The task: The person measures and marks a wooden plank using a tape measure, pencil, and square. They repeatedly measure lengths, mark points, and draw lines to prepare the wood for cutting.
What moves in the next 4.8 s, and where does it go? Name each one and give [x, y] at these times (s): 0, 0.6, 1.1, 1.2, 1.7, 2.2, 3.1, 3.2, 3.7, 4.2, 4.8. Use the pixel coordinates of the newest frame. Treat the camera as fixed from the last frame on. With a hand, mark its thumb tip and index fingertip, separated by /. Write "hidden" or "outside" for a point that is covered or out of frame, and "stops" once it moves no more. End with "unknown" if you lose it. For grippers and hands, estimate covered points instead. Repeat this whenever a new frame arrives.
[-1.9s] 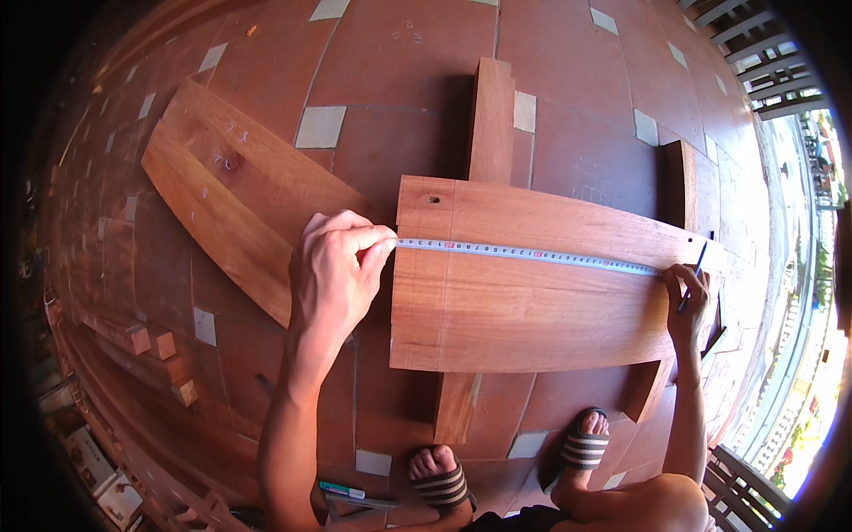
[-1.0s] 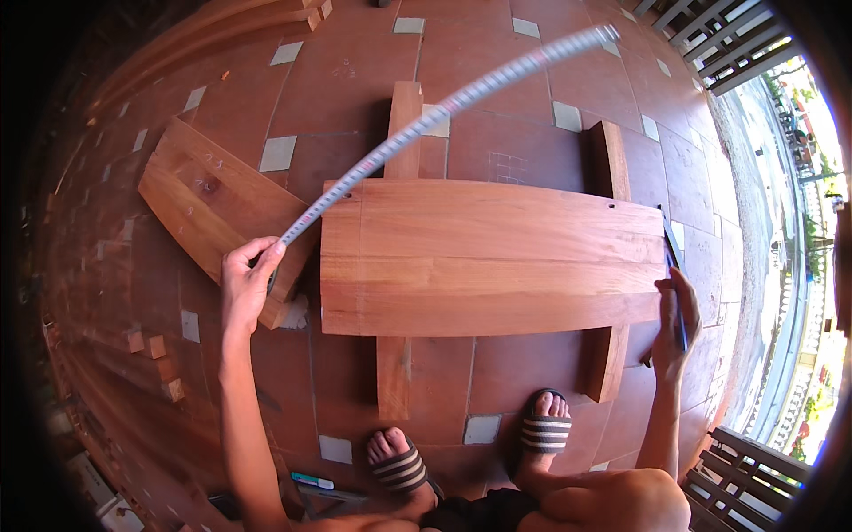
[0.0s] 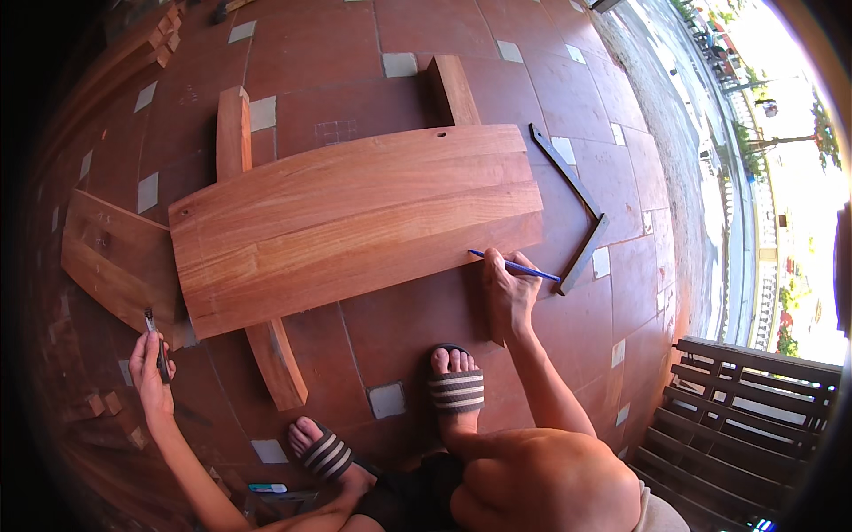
red tape measure: [160, 354] [191, 389] [237, 389] [232, 389] [226, 400] [226, 400] hidden hidden hidden hidden hidden
blue pen: [515, 266] [528, 258] [298, 355] [285, 394] [253, 390] [219, 388] [238, 402] stops
curved metal scraper blade: [192, 415] [192, 415] [192, 415] [192, 415] [189, 406] [194, 411] [193, 189] [201, 154] stops
left hand: [151, 333]/[156, 332] [195, 375]/[193, 370] [238, 386]/[229, 380] [233, 387]/[220, 379] [197, 402]/[180, 398] [184, 404]/[191, 405] [240, 332]/[190, 262] [243, 334]/[193, 257] [232, 331]/[190, 256] stops
right hand: [491, 248]/[492, 269] [506, 244]/[499, 254] [293, 373]/[282, 367] [283, 411]/[277, 402] [281, 418]/[279, 402] [241, 412]/[233, 387] [216, 177]/[212, 173] [218, 180]/[212, 182] stops

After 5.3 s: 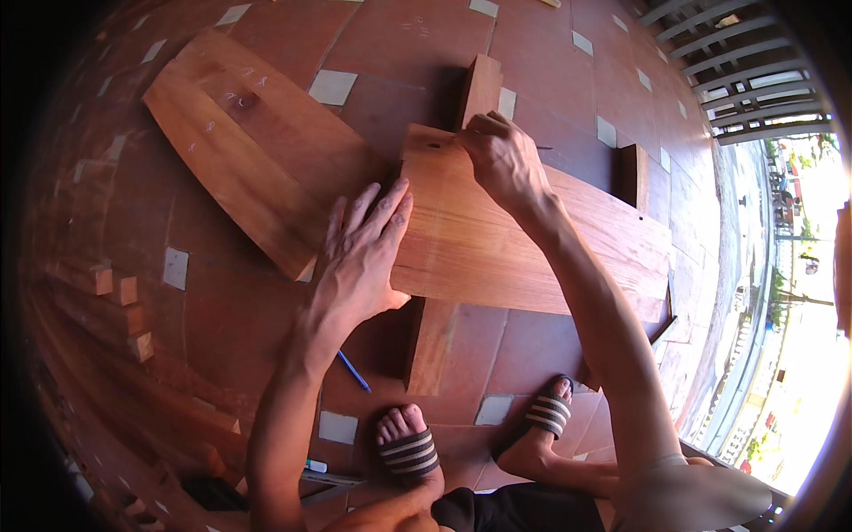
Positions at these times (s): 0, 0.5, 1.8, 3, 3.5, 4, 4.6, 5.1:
curved metal scraper blade: [503, 125] [506, 128] [504, 115] [539, 167] [503, 117] [491, 140] [492, 151] [534, 183]
right hand: [477, 142]/[467, 140] [480, 142]/[468, 139] [478, 149]/[465, 144] [477, 160]/[462, 155] [477, 151]/[465, 147] [468, 162]/[454, 157] [470, 171]/[453, 167] [463, 177]/[452, 172]

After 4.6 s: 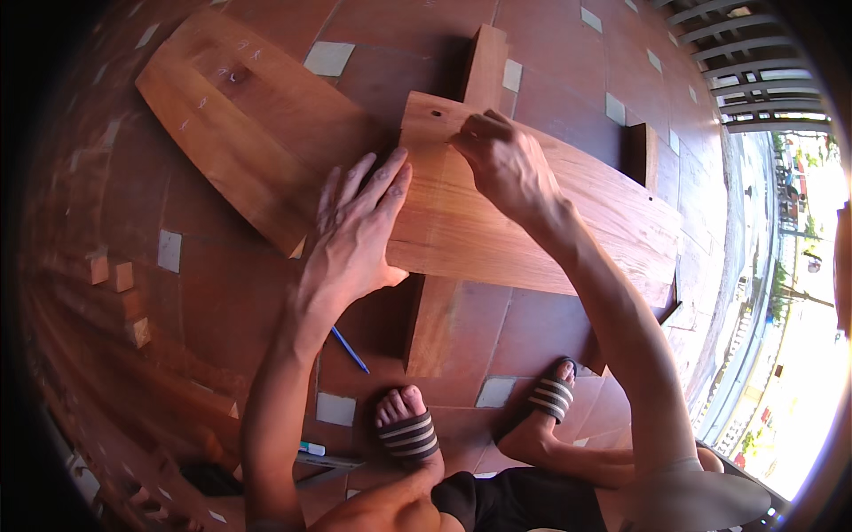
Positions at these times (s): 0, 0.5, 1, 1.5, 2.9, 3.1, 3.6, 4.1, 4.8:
curved metal scraper blade: [499, 121] [543, 156] [542, 164] [540, 172] [540, 153] [539, 166] [536, 202] [543, 179] hidden
right hand: [476, 142]/[458, 137] [468, 148]/[456, 142] [476, 150]/[459, 141] [470, 173]/[459, 168] [465, 176]/[456, 171] [461, 197]/[457, 191] [460, 214]/[454, 207] [470, 197]/[455, 186] [466, 198]/[460, 193]

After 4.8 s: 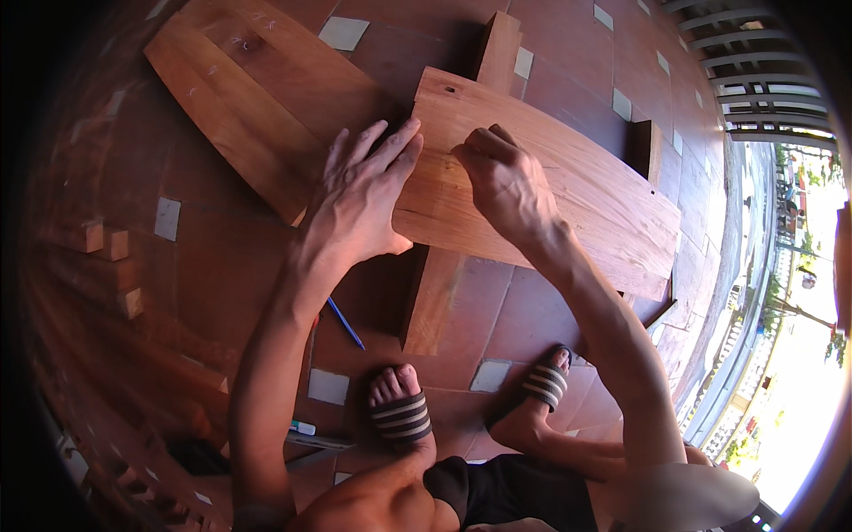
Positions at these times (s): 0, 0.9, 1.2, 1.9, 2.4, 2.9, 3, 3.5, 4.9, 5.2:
curved metal scraper blade: hidden [549, 189] [541, 190] [532, 223] [527, 210] [512, 204] [493, 181] [488, 181] [495, 355] [497, 355]
right hand: [475, 174]/[469, 169] [471, 200]/[455, 184] [467, 214]/[454, 200] [464, 243]/[446, 222] [462, 252]/[443, 228] [455, 259]/[436, 238] [449, 253]/[429, 233] [450, 257]/[440, 245] [488, 338]/[498, 338] [416, 370]/[412, 356]

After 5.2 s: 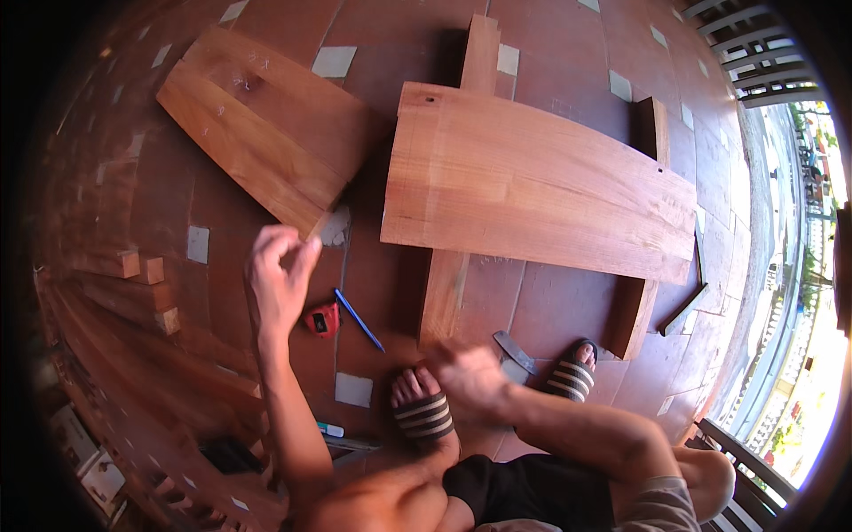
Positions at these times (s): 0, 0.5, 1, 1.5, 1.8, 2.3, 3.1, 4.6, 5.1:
red tape measure: [322, 319] [321, 310] [398, 210] [372, 114] [397, 118] [401, 119] [401, 114] [393, 110] [397, 104]
blue pen: [358, 321] [349, 316] [497, 238] [614, 192] [577, 175] [554, 163] [531, 150] [504, 127] [497, 123]
left hand: [322, 244]/[306, 247] [332, 317]/[318, 294] [396, 225]/[399, 188] [375, 124]/[375, 119] [383, 127]/[384, 120] [388, 131]/[387, 124] stops
right hand: [437, 371]/[433, 357] [369, 348]/[372, 341] [454, 235]/[453, 218] [597, 182]/[598, 178] [562, 169]/[564, 164] [538, 162]/[541, 155] [521, 147]/[520, 134] [482, 137]/[477, 139] [475, 137]/[468, 139]

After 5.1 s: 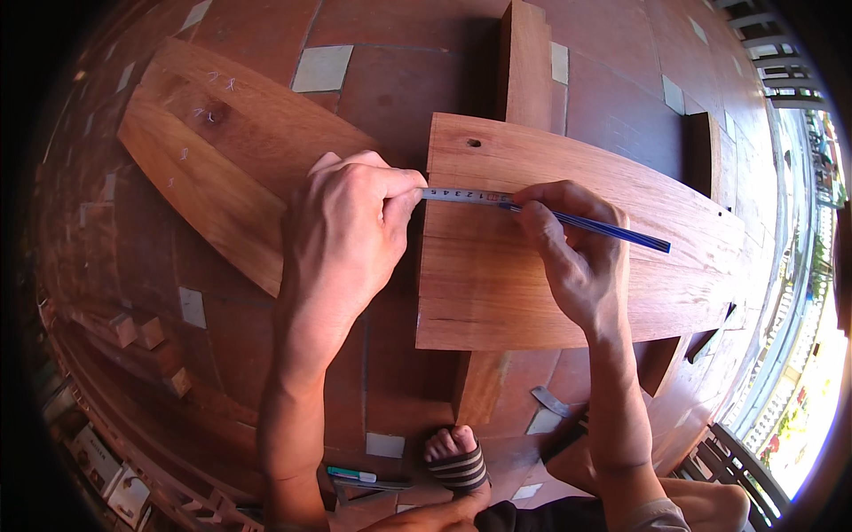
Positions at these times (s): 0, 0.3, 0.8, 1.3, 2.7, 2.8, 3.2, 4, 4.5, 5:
red tape measure: [430, 194] [430, 194] [429, 193] [429, 194] [429, 194] [429, 194] [428, 193] [281, 343] [291, 341] hidden
blue pen: [587, 226] [590, 224] [588, 227] [587, 225] [579, 229] [579, 229] [579, 231] [730, 313] [705, 315] [790, 240]
black carpenter's square: [728, 313] [728, 313] [728, 313] [728, 313] [728, 313] [728, 313] [728, 313] [728, 313] [733, 302] [817, 210]
left hand: [407, 187]/[408, 175] [411, 187]/[409, 178] [413, 187]/[411, 178] [413, 187]/[410, 178] [409, 189]/[407, 182] [408, 188]/[405, 183] [407, 188]/[406, 180] [301, 303]/[298, 302] [302, 332]/[295, 319] [327, 342]/[326, 332]
right hand: [534, 207]/[521, 202] [537, 207]/[520, 204] [531, 208]/[521, 204] [531, 210]/[521, 206] [523, 213]/[515, 204] [523, 212]/[515, 204] [523, 213]/[515, 204] [736, 312]/[749, 321] [699, 309]/[703, 319] [780, 215]/[779, 203]

